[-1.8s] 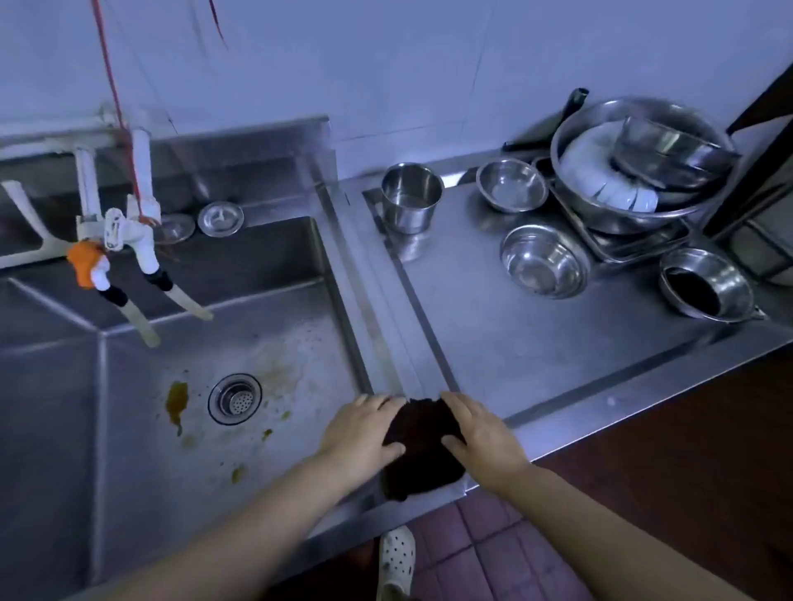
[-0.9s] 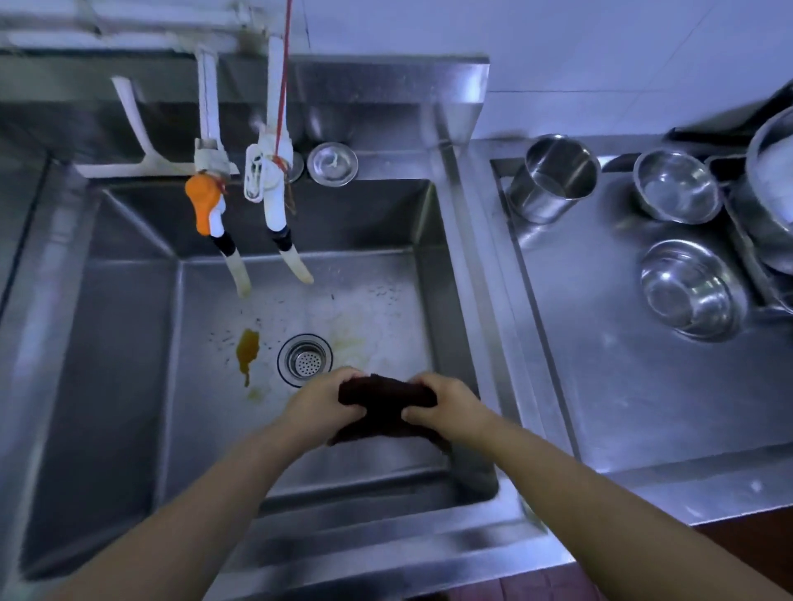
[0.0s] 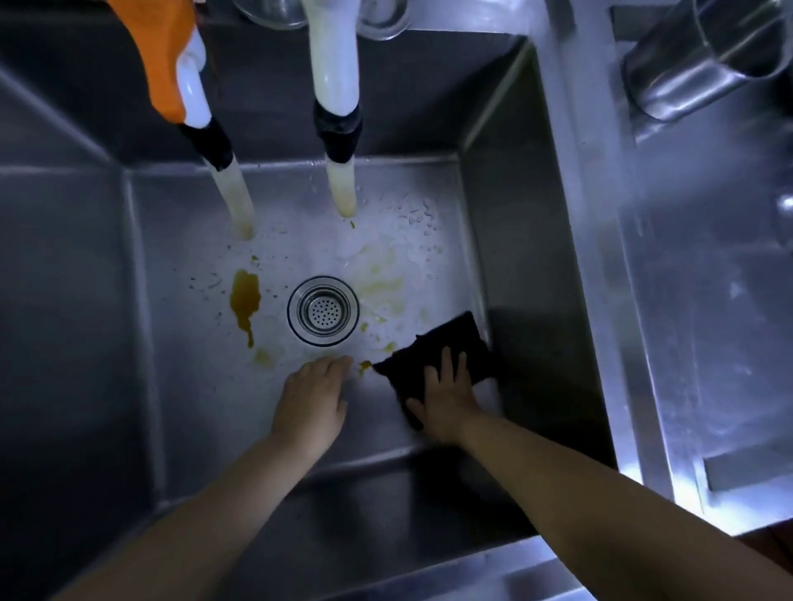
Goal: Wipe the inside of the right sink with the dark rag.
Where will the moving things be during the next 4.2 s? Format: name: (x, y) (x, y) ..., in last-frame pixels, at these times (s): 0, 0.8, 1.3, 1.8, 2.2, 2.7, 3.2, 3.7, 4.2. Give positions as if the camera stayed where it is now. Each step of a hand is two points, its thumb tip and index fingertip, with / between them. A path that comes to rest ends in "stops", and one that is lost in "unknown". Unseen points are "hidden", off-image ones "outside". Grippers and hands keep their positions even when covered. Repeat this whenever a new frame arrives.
dark brown rag: (434, 366) (419, 348) (427, 227) (387, 238) (386, 325) (346, 186) (344, 255) (375, 388) (280, 333)
left hand: (346, 394)/(347, 350) (266, 429)/(274, 378) (292, 414)/(293, 354) (301, 378)/(290, 321) (298, 377)/(288, 320) (299, 369)/(290, 318) (297, 373)/(288, 321) (271, 378)/(267, 323) (192, 421)/(172, 370)
right hand: (410, 400)/(428, 370) (389, 382)/(414, 329) (402, 238)/(422, 206) (372, 271)/(364, 224) (368, 364)/(364, 311) (323, 222)/(324, 173) (344, 298)/(322, 259) (381, 440)/(351, 390) (265, 382)/(262, 321)

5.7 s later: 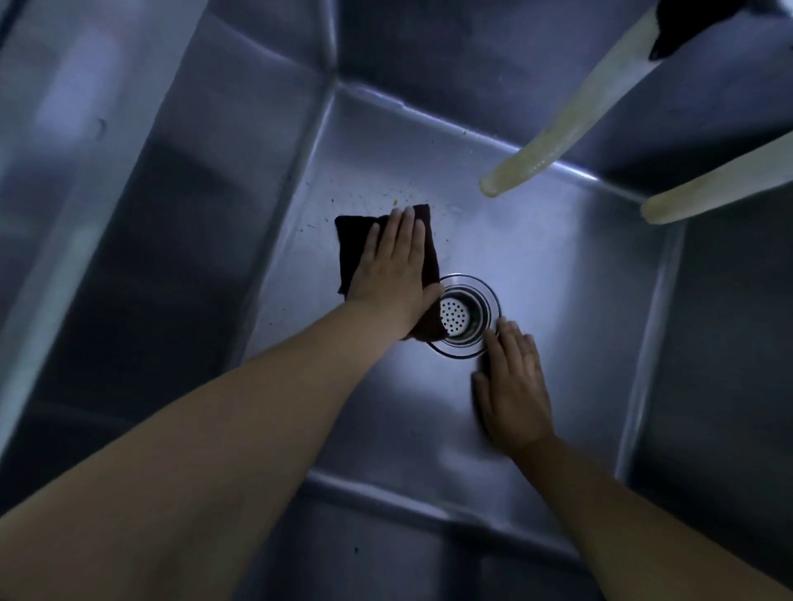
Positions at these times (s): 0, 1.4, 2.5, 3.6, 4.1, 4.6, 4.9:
dark brown rag: (390, 264) (341, 167) (368, 143) (365, 162) (381, 185) (446, 101) (516, 123)
left hand: (439, 280)/(416, 215) (380, 168)/(349, 110) (401, 133)/(360, 84) (406, 158)/(358, 108) (439, 186)/(387, 148) (462, 87)/(421, 79) (538, 92)/(474, 93)
right hand: (480, 367)/(490, 333) (476, 356)/(489, 330) (473, 350)/(484, 322) (481, 357)/(485, 335) (545, 365)/(547, 335) (552, 363)/(545, 337) (544, 371)/(544, 336)

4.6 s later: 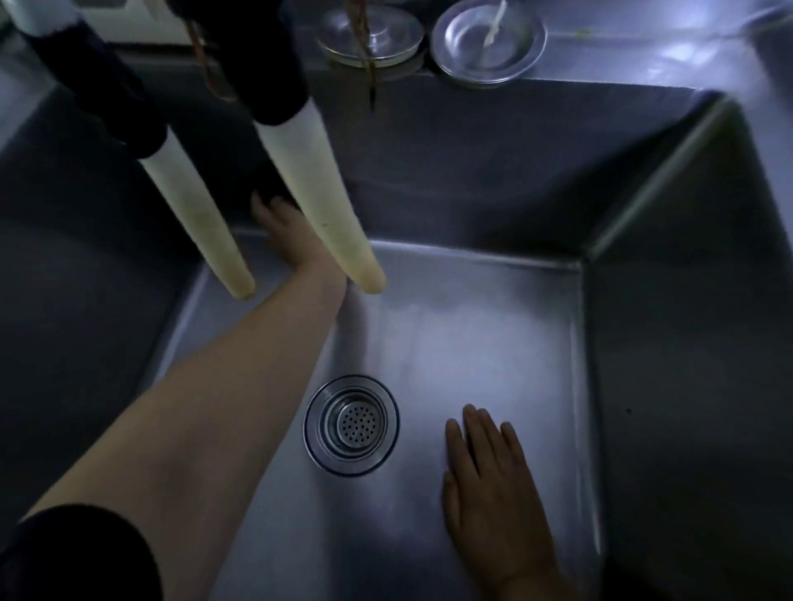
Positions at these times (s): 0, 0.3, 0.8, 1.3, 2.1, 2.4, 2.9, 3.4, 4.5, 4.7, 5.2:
dark brown rag: (297, 217) (365, 220) (449, 249) (417, 325) (524, 306) (479, 305) (206, 395) (320, 407) (325, 454) (328, 450) (318, 453)
left hand: (302, 204)/(271, 205) (370, 191)/(318, 205) (494, 274)/(460, 226) (438, 385)/(458, 342) (568, 338)/(585, 291) (515, 336)/(535, 293) (256, 402)/(228, 350) (362, 428)/(348, 364) (363, 476)/(349, 450) (378, 475)/(361, 410) (360, 470)/(364, 448)

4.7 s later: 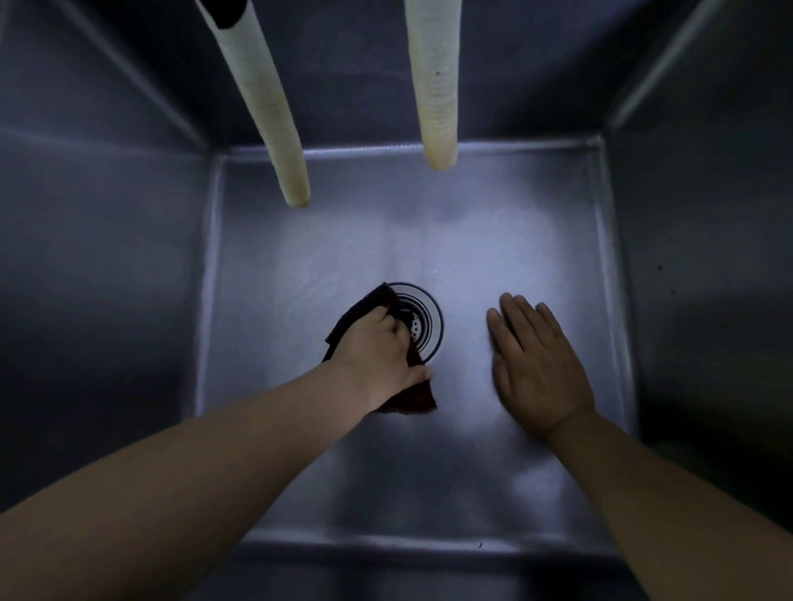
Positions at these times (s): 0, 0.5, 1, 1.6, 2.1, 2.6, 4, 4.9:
dark brown rag: (382, 352) (375, 354) (290, 378) (433, 261) (449, 283) (349, 224) (487, 353) (248, 407)
left hand: (433, 364)/(404, 314) (418, 361)/(414, 345) (333, 389)/(316, 346) (477, 268)/(469, 222) (382, 397)/(319, 301) (376, 414)/(312, 299) (57, 521)/(78, 448) (5, 520)/(44, 496)
right hand: (501, 351)/(499, 315) (500, 351)/(498, 315) (498, 351)/(498, 314) (502, 351)/(510, 306) (452, 301)/(462, 253) (310, 236)/(313, 189) (431, 356)/(470, 306) (190, 440)/(208, 372)

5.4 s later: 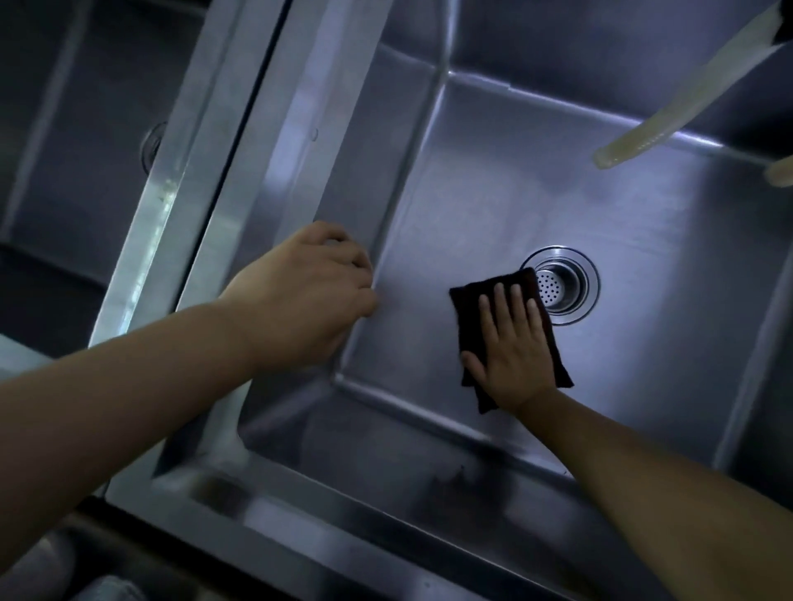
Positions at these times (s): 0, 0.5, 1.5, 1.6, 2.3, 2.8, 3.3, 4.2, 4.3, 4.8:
dark brown rag: (506, 337) (393, 359) (399, 343) (402, 344) (637, 400) (541, 379) (709, 314) (663, 294) (683, 268) (712, 297)
left hand: (331, 322)/(343, 319) (336, 306)/(341, 307) (346, 302)/(337, 306) (345, 299)/(338, 306) (370, 317)/(344, 315) (473, 358)/(473, 350) (454, 384)/(465, 371) (491, 352)/(515, 305) (499, 340)/(514, 305) (490, 353)/(513, 305)
right hand: (467, 347)/(488, 297) (372, 388)/(351, 355) (374, 374)/(358, 332) (379, 373)/(362, 331) (585, 389)/(610, 358) (507, 396)/(496, 352) (663, 309)/(701, 270) (610, 299)/(644, 252) (630, 271)/(669, 225) (661, 294)/(704, 254)

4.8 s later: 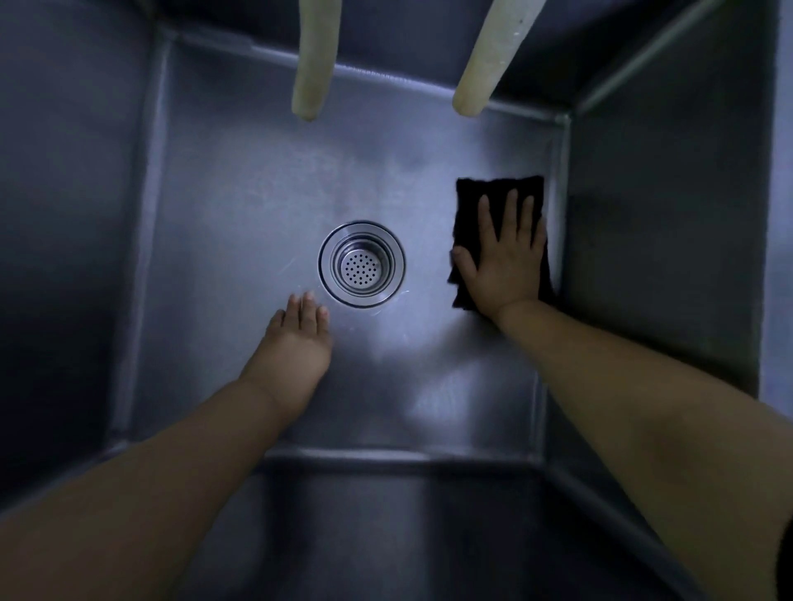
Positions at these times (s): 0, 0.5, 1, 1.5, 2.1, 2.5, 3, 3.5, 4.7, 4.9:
dark brown rag: (501, 243) (489, 293) (535, 164) (545, 345) (599, 200) (575, 354) (515, 477) (354, 475) (167, 284) (177, 209)
left hand: (304, 356)/(318, 296) (308, 351)/(318, 293) (276, 388)/(288, 318) (294, 337)/(304, 290) (301, 342)/(298, 333) (306, 350)/(317, 296) (244, 448)/(254, 380) (93, 523)/(116, 437) outside/(52, 459) outside/(25, 475)
right hand: (459, 250)/(486, 203) (453, 301)/(467, 253) (511, 174)/(535, 126) (528, 365)/(537, 316) (572, 233)/(568, 177) (558, 380)/(540, 334) (527, 484)/(501, 472) (354, 477)/(328, 470) (158, 322)/(134, 279) (156, 234)/(155, 187)

